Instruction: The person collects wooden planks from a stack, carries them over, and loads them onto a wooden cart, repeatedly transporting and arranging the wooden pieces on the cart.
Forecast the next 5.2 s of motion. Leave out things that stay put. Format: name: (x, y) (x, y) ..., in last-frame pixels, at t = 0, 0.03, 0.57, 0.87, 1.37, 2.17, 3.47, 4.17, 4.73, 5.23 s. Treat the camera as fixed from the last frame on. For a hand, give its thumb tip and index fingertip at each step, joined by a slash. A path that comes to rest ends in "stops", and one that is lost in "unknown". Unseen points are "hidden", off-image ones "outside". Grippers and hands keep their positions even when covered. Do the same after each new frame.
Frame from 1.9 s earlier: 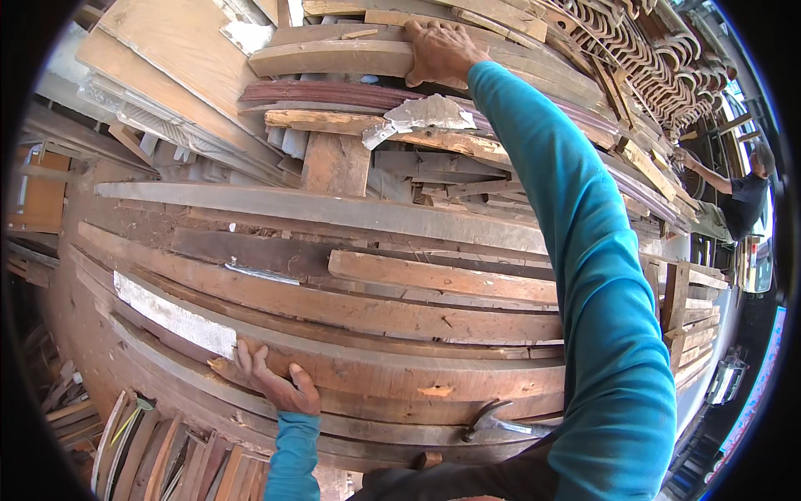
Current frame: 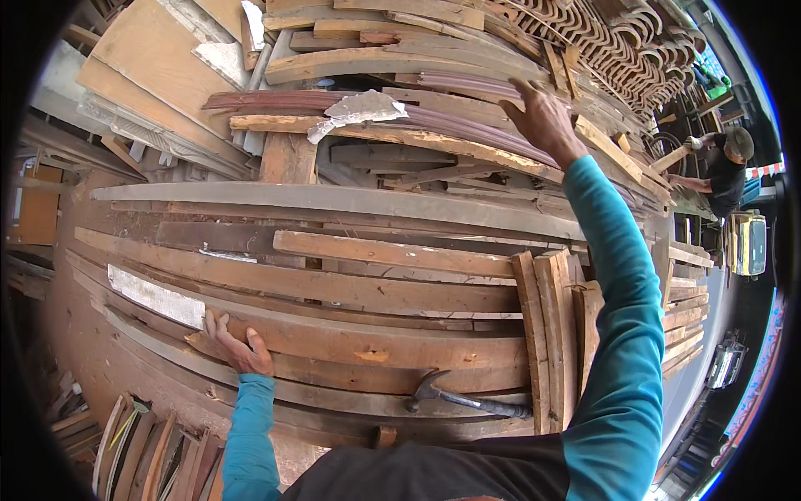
pale weathered short plank: (357, 61) (357, 61) (343, 60) (343, 61) (333, 49) hidden hidden hidden hidden hidden
wide brown short planks: hidden hidden hidden hidden hidden hidden (502, 161) (474, 92) (487, 136) (459, 81)
left hand: (248, 332)/(222, 315) (249, 332)/(222, 315) (248, 339)/(221, 321) (249, 338)/(223, 321) (251, 339)/(224, 320) (244, 303)/(220, 294) (240, 325)/(216, 312) (241, 338)/(213, 322) stops
right hand: (508, 103)/(517, 81) (483, 89)/(493, 65) (406, 65)/(415, 28) (402, 69)/(411, 35) (427, 54)/(424, 27) unknown

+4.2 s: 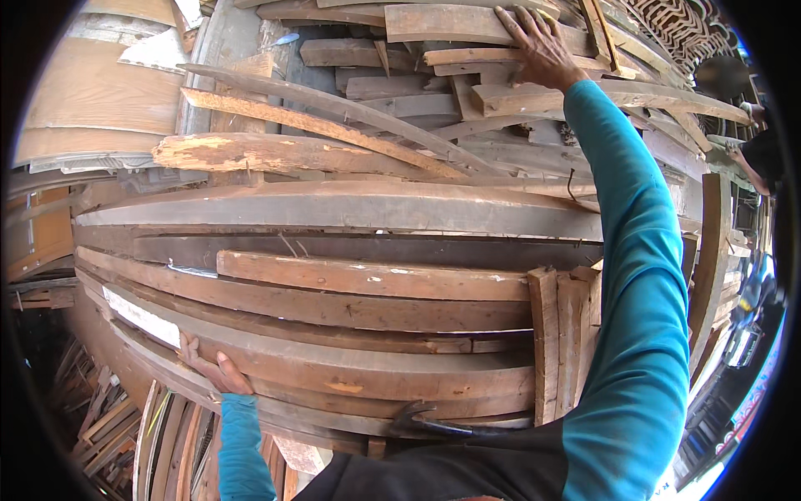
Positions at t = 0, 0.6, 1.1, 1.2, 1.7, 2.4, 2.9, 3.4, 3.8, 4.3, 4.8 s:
wide brown short planks: (476, 25) (499, 83) (434, 6) outside hidden hidden hidden hidden hidden hidden hidden
grey-brown short planks: hidden hidden hidden hidden hidden (251, 90) (251, 90) (276, 85) (309, 90) (303, 91) (296, 95)
left hand: (220, 354)/(193, 339) (220, 354)/(192, 338) (221, 348)/(192, 333) (220, 354)/(193, 341) (216, 334)/(189, 328) (227, 344)/(198, 334) (223, 355)/(197, 339) stops
right hand: (518, 72)/(498, 10) (524, 96)/(492, 58) (521, 37)/outside (535, 24)/outside unknown

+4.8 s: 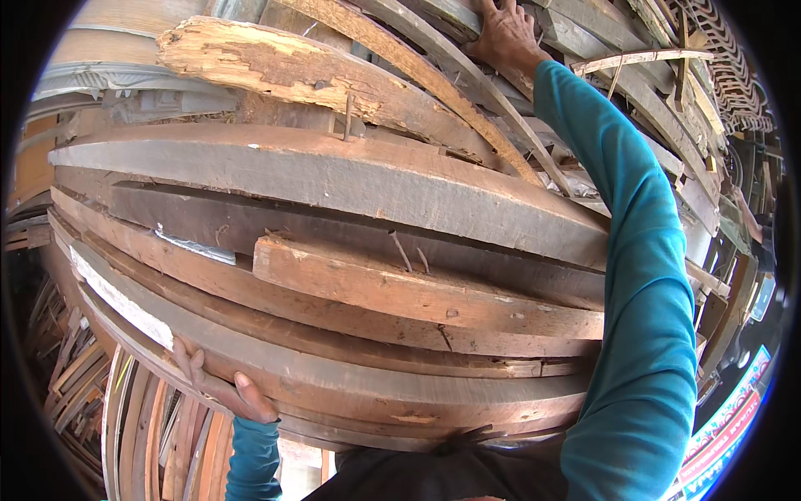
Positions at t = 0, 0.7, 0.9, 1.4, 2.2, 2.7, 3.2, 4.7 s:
grey-brown short planks: (457, 19) (551, 40) (691, 258) (690, 454) hidden hidden hidden hidden
narrow short wooden plank: hidden hidden hidden hidden outside (438, 13) (639, 75) hidden
bundle of long splintered and maroon wood strips: (407, 65) (407, 65) (407, 65) (407, 65) (407, 65) (407, 65) (407, 65) (370, 43)
left hand: (236, 378)/(198, 348) (239, 365)/(194, 333) (227, 354)/(183, 327) (218, 328)/(180, 313) (243, 364)/(200, 338) (238, 376)/(195, 345) (244, 352)/(203, 330) (247, 367)/(202, 341)
right hand: (465, 48)/outside (569, 54)/outside (722, 216)/(752, 124) (646, 468)/(686, 449) (498, 53)/(502, 34) (463, 48)/(474, 20) (675, 140)/(681, 77) (388, 117)/(386, 2)

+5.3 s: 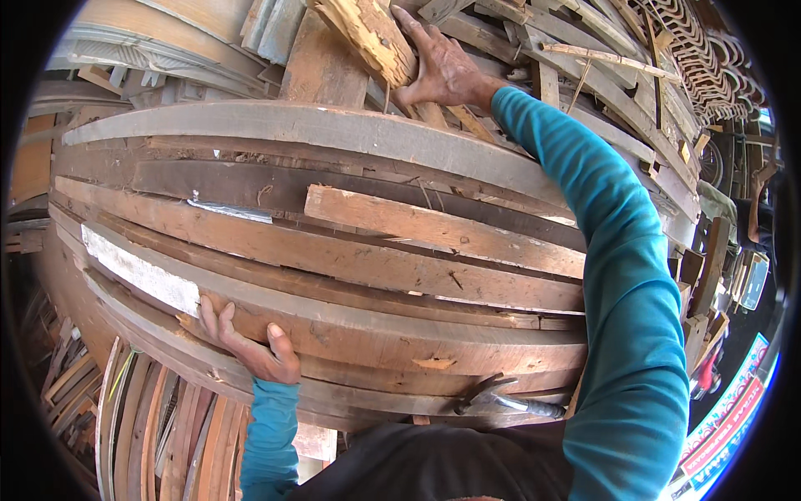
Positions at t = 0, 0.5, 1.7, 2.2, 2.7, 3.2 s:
bundle of long splintered and maroon wood strips: (388, 48) (384, 41) hidden hidden (614, 185) (693, 123)
left hand: (273, 328)/(228, 303) (273, 326)/(223, 304) (269, 323)/(219, 299) (271, 322)/(221, 299) (272, 301)/(229, 285) (322, 192)/(240, 133)
right hand: (400, 94)/(406, 12) (396, 102)/(414, 36) (408, 72)/(412, 60) unknown

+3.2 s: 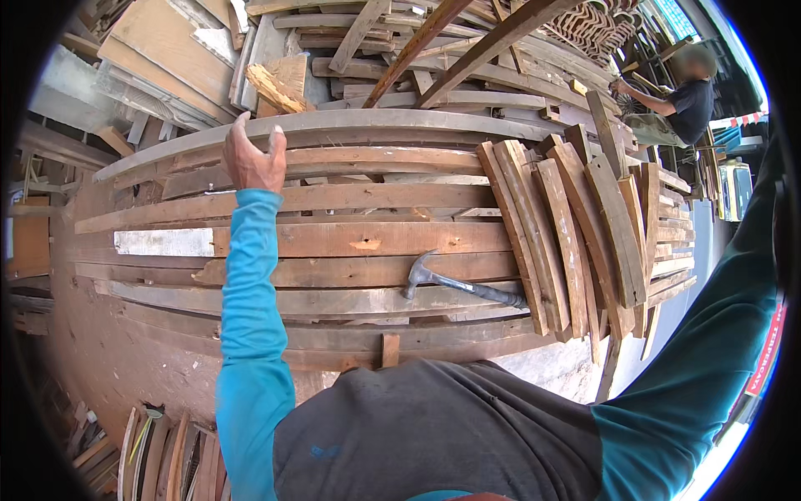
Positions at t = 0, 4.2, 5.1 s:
bundle of long splintered and maroon wood strips: (432, 38) (357, 451) (287, 302)
left hand: (281, 131)/(250, 114) outside/(266, 486) (282, 447)/(272, 429)

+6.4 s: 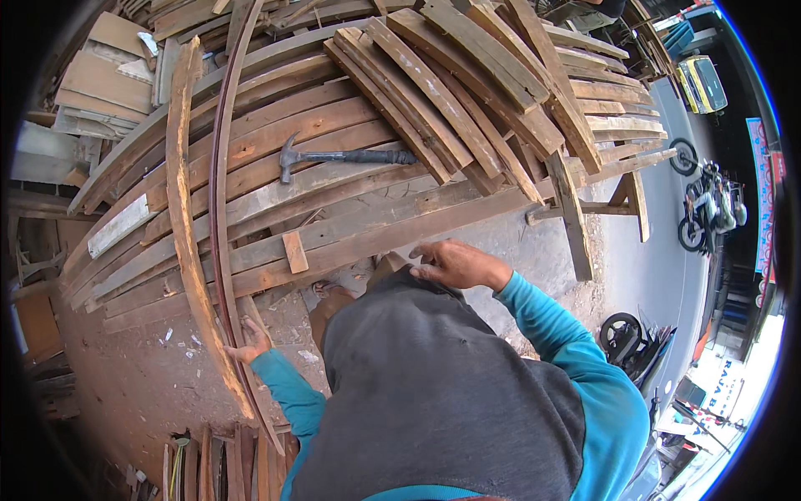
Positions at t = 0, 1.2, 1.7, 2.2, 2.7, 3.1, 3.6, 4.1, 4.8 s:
grey-brown short planks: (483, 53) (483, 53) (483, 53) (483, 53) (483, 53) (483, 53) (483, 53) (480, 45) (476, 35)
narrow short wooden plank: (541, 85) (545, 77) (614, 55) (612, 103) (605, 109) (605, 109) (605, 109) hidden hidden
bundle of long splintered and maroon wood strips: (210, 225) (238, 165) stops
long thick wooden beam: (559, 175) (559, 175) (559, 175) (559, 175) (557, 109) (520, 16) (292, 241) (189, 229) (203, 209)
left hand: (220, 346)/(236, 323) (416, 176)/(402, 145) (534, 135)/(536, 86) (525, 121)/(534, 88) (527, 122)/(534, 93) (519, 116)/(486, 77) (250, 311)/(250, 279) (207, 265)/(227, 245) (433, 127)/(386, 122)
right hand: (419, 269)/(421, 256) (575, 139)/(593, 120) (598, 122)/(616, 101) (582, 149)/(585, 140) (569, 202)/(577, 169) (597, 181)/(612, 131) (394, 152)/(331, 138) (378, 39)/outside (492, 76)/(501, 38)

